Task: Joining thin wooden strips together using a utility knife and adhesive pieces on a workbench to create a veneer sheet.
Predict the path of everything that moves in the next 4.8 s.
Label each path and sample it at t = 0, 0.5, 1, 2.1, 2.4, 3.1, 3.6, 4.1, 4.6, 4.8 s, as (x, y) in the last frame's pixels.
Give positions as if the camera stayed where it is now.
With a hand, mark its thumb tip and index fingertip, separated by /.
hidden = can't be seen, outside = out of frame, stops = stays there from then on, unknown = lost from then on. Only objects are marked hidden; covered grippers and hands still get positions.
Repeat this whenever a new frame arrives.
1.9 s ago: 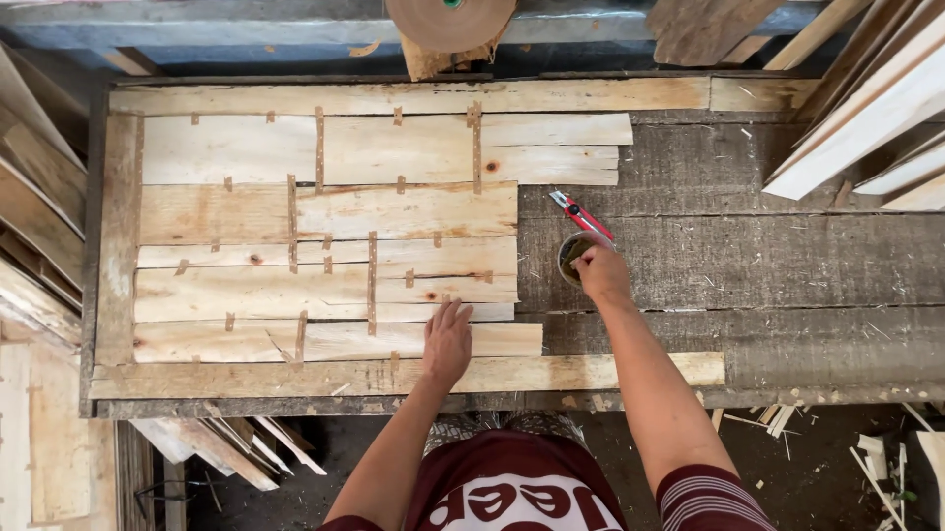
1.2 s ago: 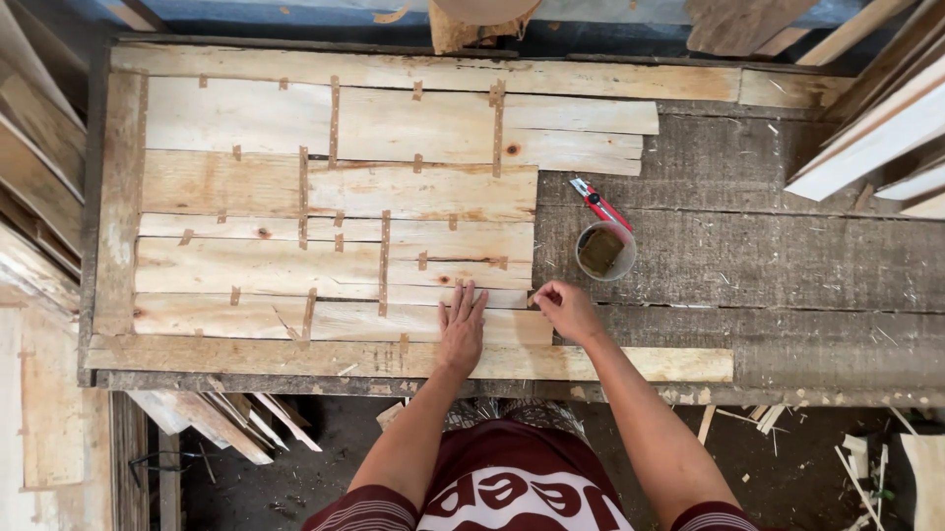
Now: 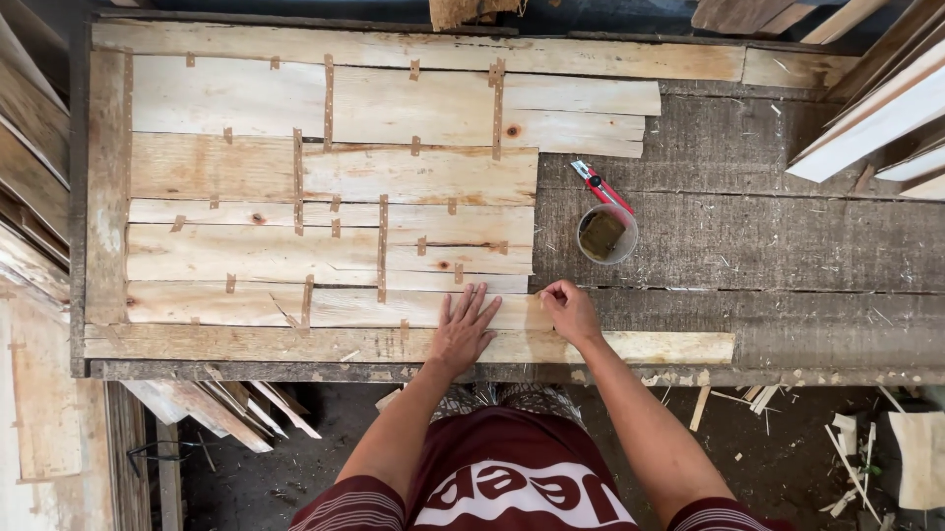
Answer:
small piece of brown tape: (537, 295) (536, 296) (514, 294) (498, 294) (498, 294) (498, 295) (505, 292) hidden hidden hidden
right hand: (542, 294)/(545, 296) (542, 296)/(545, 297) (518, 293)/(523, 291) (503, 292)/(508, 287) (503, 294)/(509, 288) (501, 292)/(507, 287) (504, 288)/(517, 277) (502, 300)/(518, 279) stops

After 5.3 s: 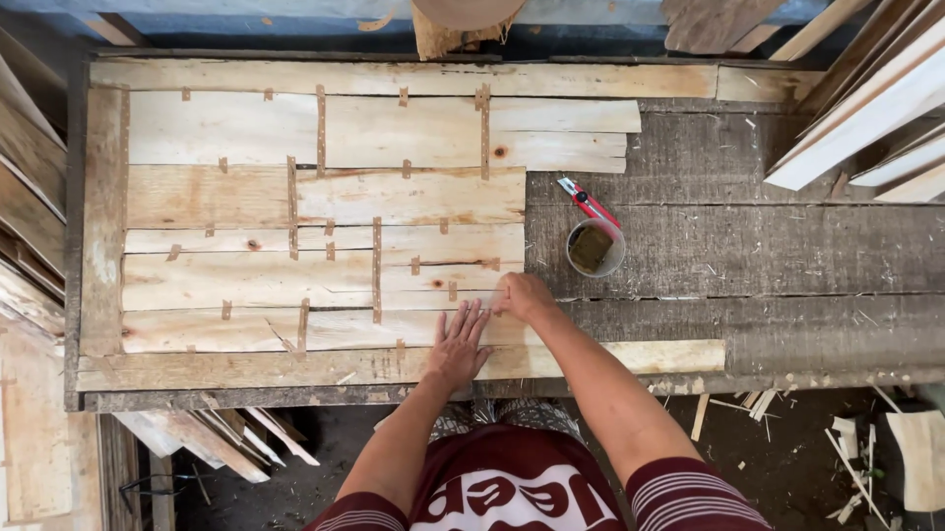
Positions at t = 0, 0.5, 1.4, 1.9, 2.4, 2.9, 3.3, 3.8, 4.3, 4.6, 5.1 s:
left hand: (492, 348)/(485, 309) (493, 354)/(459, 293) (493, 353)/(459, 291) (451, 293)/(416, 259) (471, 323)/(418, 260) (465, 313)/(416, 263) (463, 313)/(415, 262) (464, 313)/(415, 260) (467, 313)/(419, 261) (471, 316)/(423, 263) (502, 296)/(479, 263)
right hand: (495, 309)/(506, 291) (494, 321)/(506, 288) (489, 270)/(497, 267) (491, 268)/(498, 264) (497, 292)/(513, 286) (499, 322)/(507, 285) (497, 319)/(507, 290) (492, 310)/(504, 289) (495, 304)/(511, 297) (556, 275)/(555, 274) (614, 254)/(618, 243)

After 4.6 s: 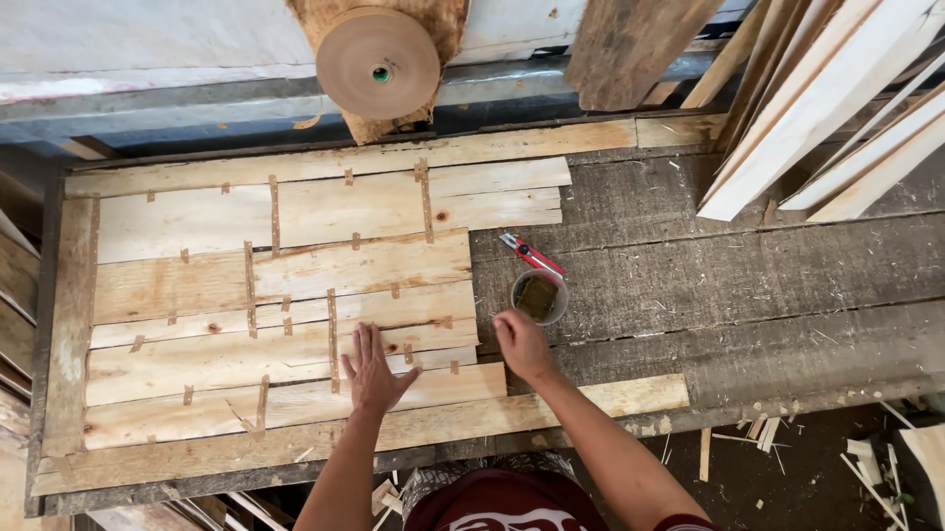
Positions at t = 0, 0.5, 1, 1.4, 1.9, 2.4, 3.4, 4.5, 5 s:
red utility knife: (532, 255) (532, 255) (532, 255) (532, 255) (535, 254) (578, 221) stops
clear plastic cup with sponge: (539, 298) (535, 296) (430, 299) (408, 300) stops
left hand: (422, 372)/(371, 325) (450, 349)/(424, 320) (442, 367)/(436, 349) (456, 359)/(452, 348) (513, 281)/(505, 256) (541, 222)/(523, 191) (549, 212)/(533, 184) (548, 213)/(543, 184) (547, 212)/(542, 183)
right hand: (493, 325)/(493, 324) (555, 298)/(559, 286) (450, 299)/(453, 288) (496, 279)/(501, 262) (546, 278)/(548, 246) (578, 235)/(588, 211) stops

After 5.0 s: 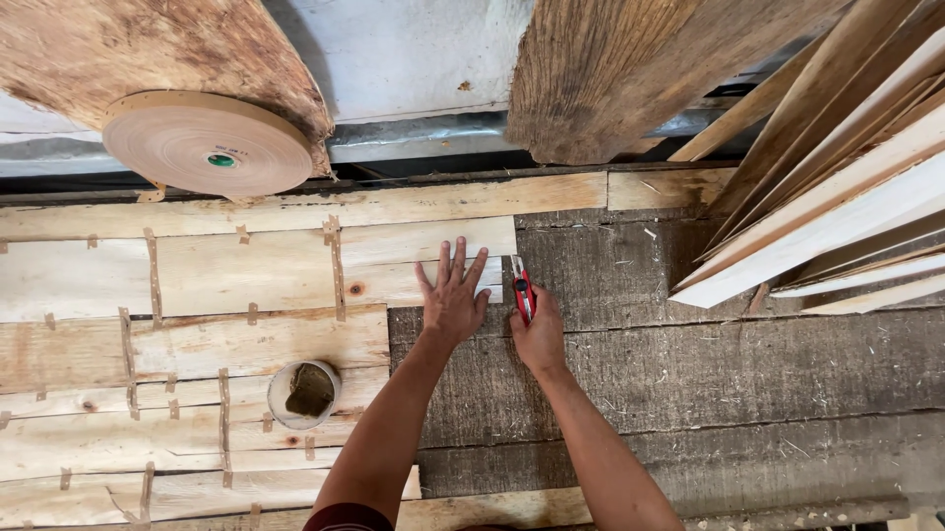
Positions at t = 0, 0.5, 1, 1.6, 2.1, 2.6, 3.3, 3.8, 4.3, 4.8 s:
red utility knife: (523, 291) (533, 290) (537, 292) (537, 290) (500, 248) (495, 240) (492, 241) (494, 249) (496, 254) (497, 241)
left hand: (486, 287)/(484, 248) (482, 268)/(482, 251) (470, 267)/(473, 234) (463, 266)/(469, 239) (476, 262)/(473, 231) stops
right hand: (516, 313)/(530, 287) (522, 310)/(538, 291) (530, 309)/(546, 289) (530, 307)/(545, 288) (499, 276)/(511, 237) (494, 273)/(506, 229) (491, 280)/(503, 234) (494, 285)/(504, 241) (496, 290)/(509, 242) (500, 271)/(510, 229)

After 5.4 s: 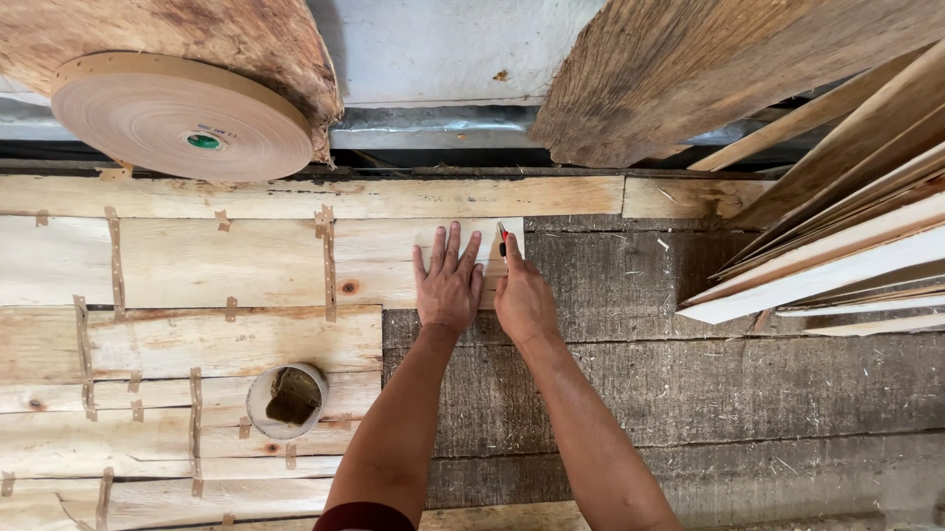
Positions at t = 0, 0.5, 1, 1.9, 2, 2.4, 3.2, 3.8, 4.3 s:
red utility knife: (503, 248) (503, 254) (503, 266) (506, 253) (504, 246) (502, 244) (502, 260) (502, 272) (503, 282)
right hand: (504, 277)/(516, 233) (504, 283)/(515, 240) (503, 297)/(515, 254) (505, 291)/(523, 244) (503, 282)/(519, 237) (499, 279)/(517, 234) (499, 296)/(516, 252) (500, 310)/(516, 263) (501, 327)/(517, 278)

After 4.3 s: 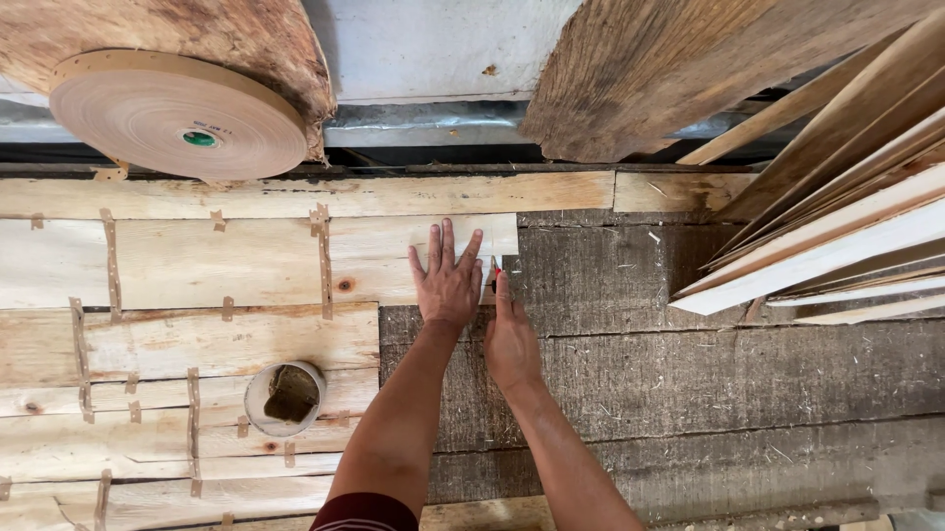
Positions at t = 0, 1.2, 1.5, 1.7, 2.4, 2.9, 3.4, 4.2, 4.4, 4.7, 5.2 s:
red utility knife: (496, 277) (494, 308) (494, 313) (498, 329) (495, 241) (492, 240) (491, 243) (495, 278) (495, 284) (495, 295) (495, 313)
right hand: (496, 321)/(510, 272) (491, 357)/(507, 309) (491, 361)/(508, 312) (493, 375)/(509, 330) (492, 278)/(509, 233) (488, 273)/(505, 232) (488, 277)/(506, 235) (494, 318)/(509, 272) (495, 328)/(509, 280) (495, 344)/(508, 292) (489, 363)/(508, 314)

